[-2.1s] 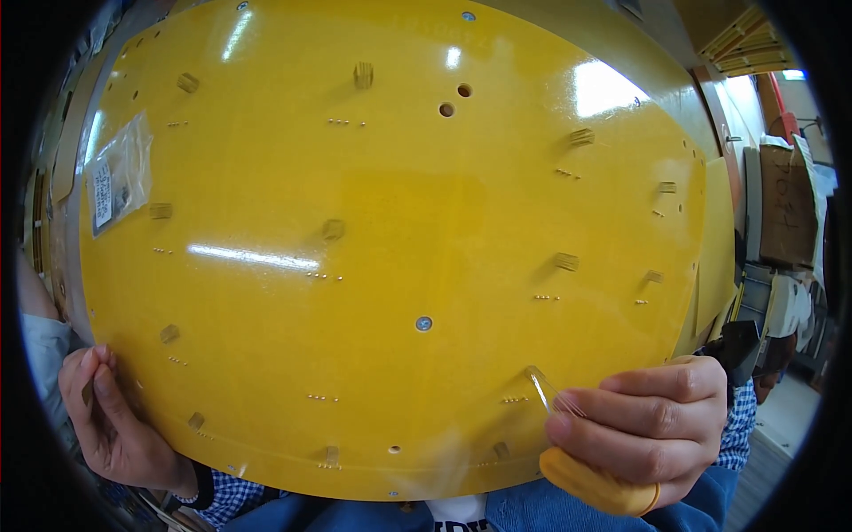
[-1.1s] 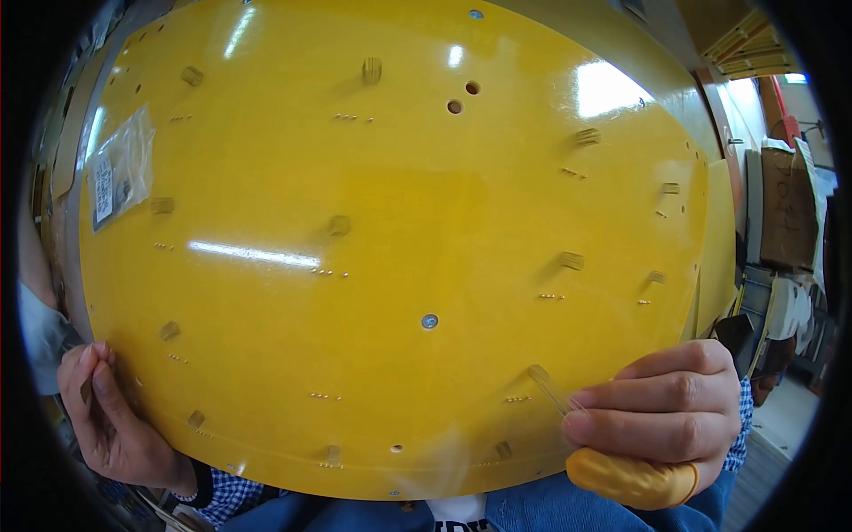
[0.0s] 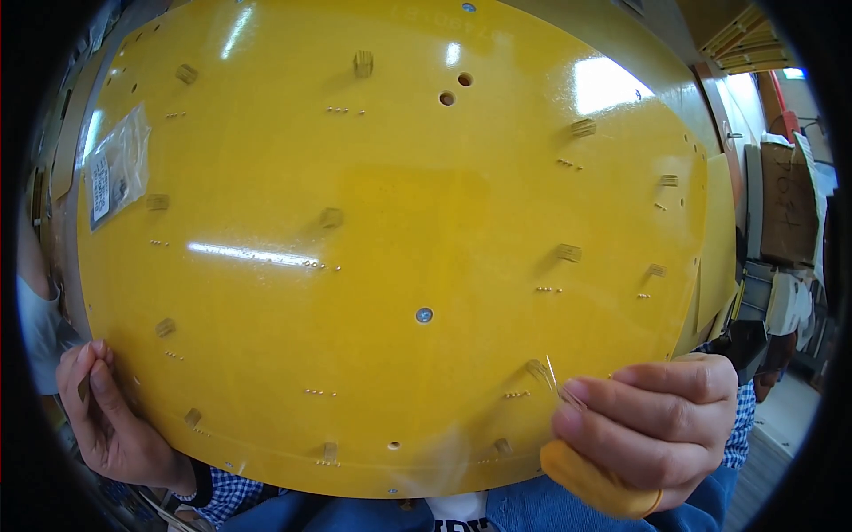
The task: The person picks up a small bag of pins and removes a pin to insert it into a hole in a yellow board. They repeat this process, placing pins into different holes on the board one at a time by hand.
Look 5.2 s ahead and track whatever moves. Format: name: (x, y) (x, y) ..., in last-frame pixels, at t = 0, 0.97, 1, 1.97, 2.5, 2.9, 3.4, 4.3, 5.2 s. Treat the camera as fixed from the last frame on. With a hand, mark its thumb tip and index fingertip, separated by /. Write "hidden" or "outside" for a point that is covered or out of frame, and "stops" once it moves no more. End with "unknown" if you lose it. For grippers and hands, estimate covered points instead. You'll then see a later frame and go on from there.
small bunch of thin metal pins: (556, 383) (549, 380) (551, 379) (551, 389) (549, 393) (548, 391) (556, 389) (543, 401) hidden
right hand: (568, 437)/(552, 451) (562, 436)/(547, 445) (562, 439)/(547, 450) (554, 492)/(555, 471) (551, 489)/(547, 472) (548, 486)/(546, 466) (554, 450)/(541, 462) (543, 486)/(536, 468) (561, 420)/(575, 409)

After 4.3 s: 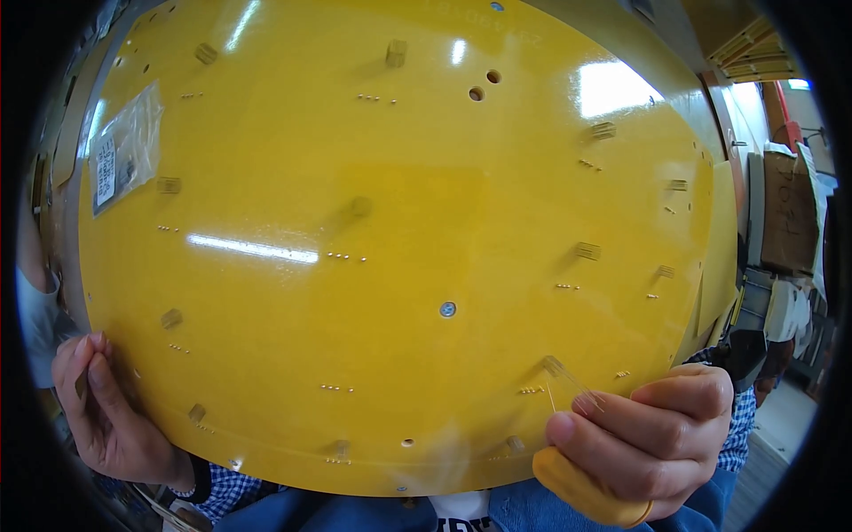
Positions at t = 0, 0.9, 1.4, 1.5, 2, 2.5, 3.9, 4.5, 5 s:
bundle of thin metal pins: (83, 382) hidden hidden hidden hidden hidden (66, 327) hidden hidden
small bunch of thin metal pins: hidden hidden hidden hidden hidden hidden (801, 330) (659, 529) (654, 524)
left hand: (94, 366)/(87, 334) (102, 359)/(97, 338) (118, 388)/(108, 377) (130, 419)/(115, 412) (476, 529)/outside (487, 522)/(532, 529) (71, 321)/(69, 313) (91, 166)/(88, 153) (124, 148)/(119, 128)
right hand: (557, 481)/(553, 462) (573, 415)/(591, 402) (566, 386)/(583, 356) (576, 386)/(592, 359) outside outside (805, 357)/(813, 347) outside/(671, 531) outside

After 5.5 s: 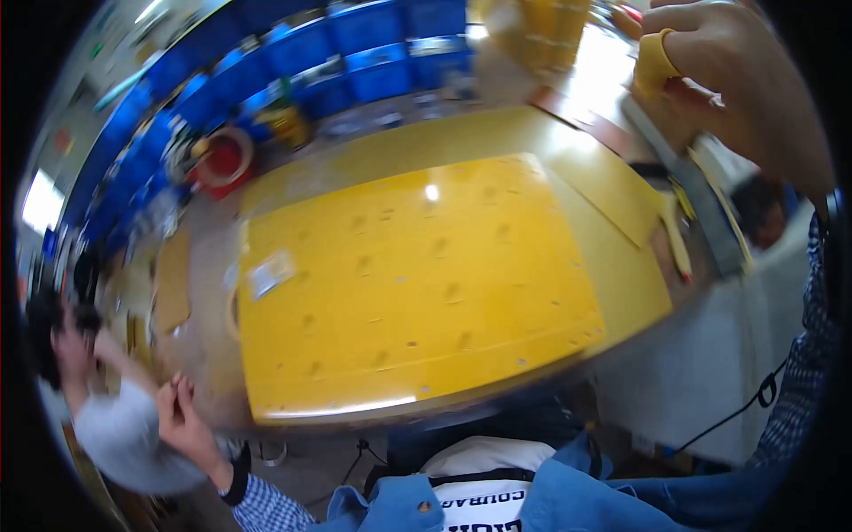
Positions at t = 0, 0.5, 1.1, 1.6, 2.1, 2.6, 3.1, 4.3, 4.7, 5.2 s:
small bunch of thin metal pins: (589, 349) (366, 282) (352, 313) (367, 317) stops
left hand: (178, 386)/(178, 380) (171, 330)/(167, 323) (200, 332)/(196, 323) (231, 332)/(228, 321) stops
right hand: (675, 112)/(666, 88) (398, 283)/(377, 279) (375, 330)/(357, 312) (384, 336)/(374, 325) (382, 334)/(372, 326) (383, 342)/(368, 325) (384, 341)/(371, 332) (388, 340)/(365, 326) (382, 318)/(379, 330) (386, 331)/(371, 326)

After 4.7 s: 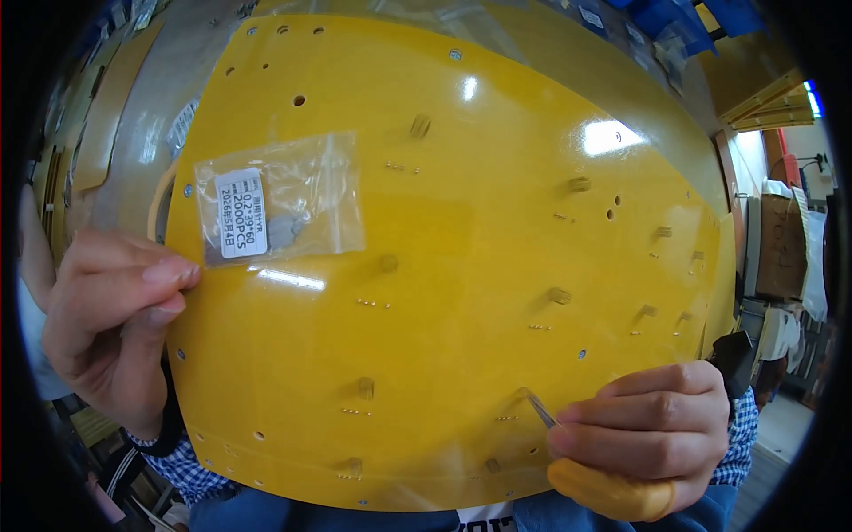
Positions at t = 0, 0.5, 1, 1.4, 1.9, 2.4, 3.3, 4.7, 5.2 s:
small bunch of thin metal pins: (542, 411) (540, 399) (539, 404) (528, 422) (529, 399) (525, 422) (534, 409) (531, 405) (536, 417)
right hand: (590, 464)/(563, 465) (568, 467)/(554, 454) (564, 489)/(562, 470) (567, 501)/(566, 480) (549, 486)/(543, 464) (569, 511)/(560, 492) (552, 485)/(546, 466) (557, 486)/(554, 467) (561, 494)/(562, 472)

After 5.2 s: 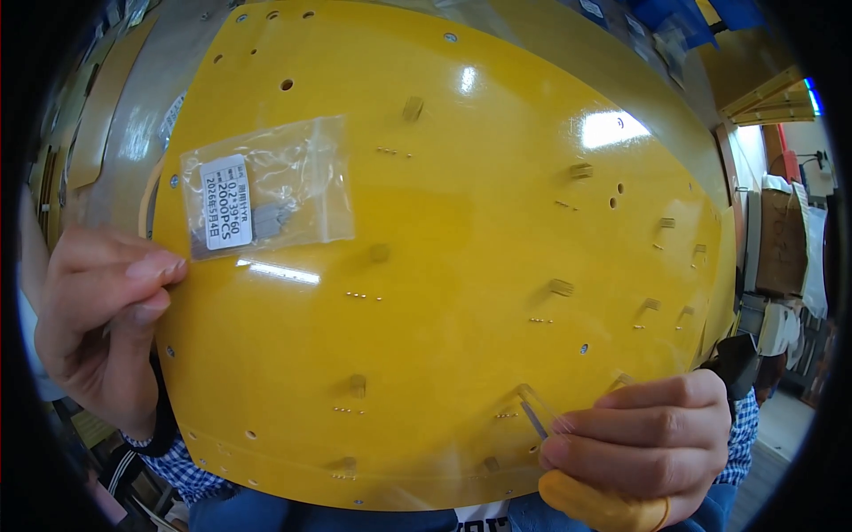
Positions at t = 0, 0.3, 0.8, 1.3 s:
small bunch of thin metal pins: (535, 420) (529, 409) (540, 443) (539, 411)
right hand: (559, 500)/(561, 479) (551, 494)/(544, 474) (576, 528)/(573, 519) (568, 489)/(567, 470)

